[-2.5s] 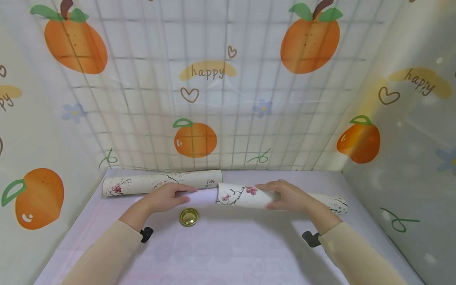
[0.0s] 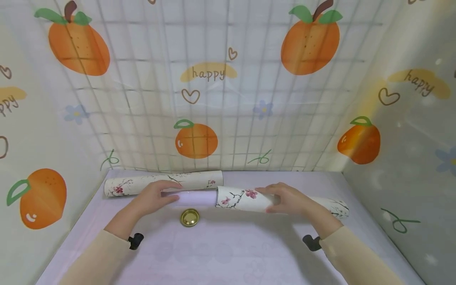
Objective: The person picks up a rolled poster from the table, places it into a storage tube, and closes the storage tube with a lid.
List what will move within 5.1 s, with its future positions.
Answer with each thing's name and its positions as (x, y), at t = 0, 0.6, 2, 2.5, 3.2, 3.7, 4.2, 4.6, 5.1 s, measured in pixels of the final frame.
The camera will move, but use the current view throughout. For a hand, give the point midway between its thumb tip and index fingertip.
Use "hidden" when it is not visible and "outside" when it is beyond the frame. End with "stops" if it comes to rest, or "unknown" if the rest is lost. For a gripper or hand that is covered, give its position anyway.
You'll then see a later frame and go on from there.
rolled pale lavender poster: (191, 198) (185, 199) (186, 200) (190, 200) (197, 202) (202, 202) (204, 202) stops
left hand: (197, 191) (182, 192) (189, 195) (197, 196) (206, 198) (212, 198) (216, 198) (217, 198) (220, 197)

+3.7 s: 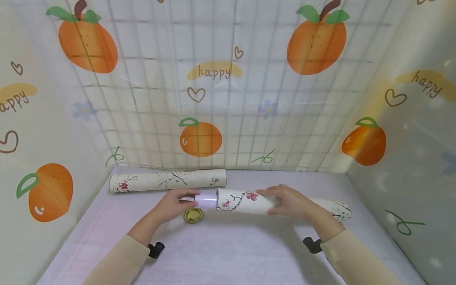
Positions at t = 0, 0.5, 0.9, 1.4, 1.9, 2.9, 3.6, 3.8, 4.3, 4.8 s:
rolled pale lavender poster: (205, 199) (207, 200) (209, 199) (211, 198) (213, 199) (215, 200) hidden hidden hidden hidden
left hand: (215, 196) (219, 197) (221, 196) (223, 195) (227, 198) (230, 199) (232, 200) (228, 200) (218, 201) (213, 205)

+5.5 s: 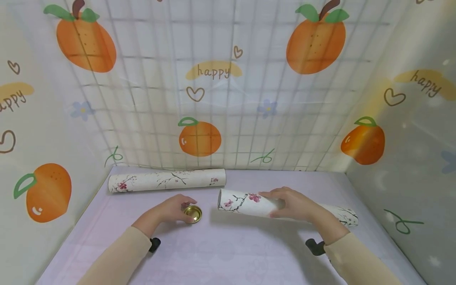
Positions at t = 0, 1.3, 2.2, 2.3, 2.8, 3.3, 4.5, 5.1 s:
round gold lid: (192, 215) (192, 214) (191, 208) (191, 206) (197, 201) (203, 196) (213, 193) (212, 194)
left hand: (211, 209) (210, 214) (211, 207) (211, 206) (216, 199) (222, 194) (228, 191) (229, 191)

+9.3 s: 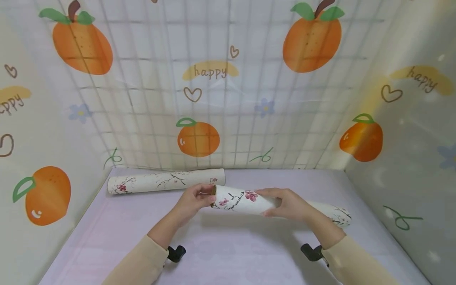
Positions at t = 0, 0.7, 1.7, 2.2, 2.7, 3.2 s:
white floral storage tube: (281, 206) (283, 211) (294, 198) (298, 190) (297, 186) (295, 184)
round gold lid: (214, 194) (214, 201) (227, 193) (233, 186) (234, 181) (234, 179)
left hand: (231, 191) (231, 196) (205, 194) (193, 193) (182, 195) (176, 198)
right hand: (272, 201) (273, 204) (282, 194) (286, 187) (284, 182) (283, 180)

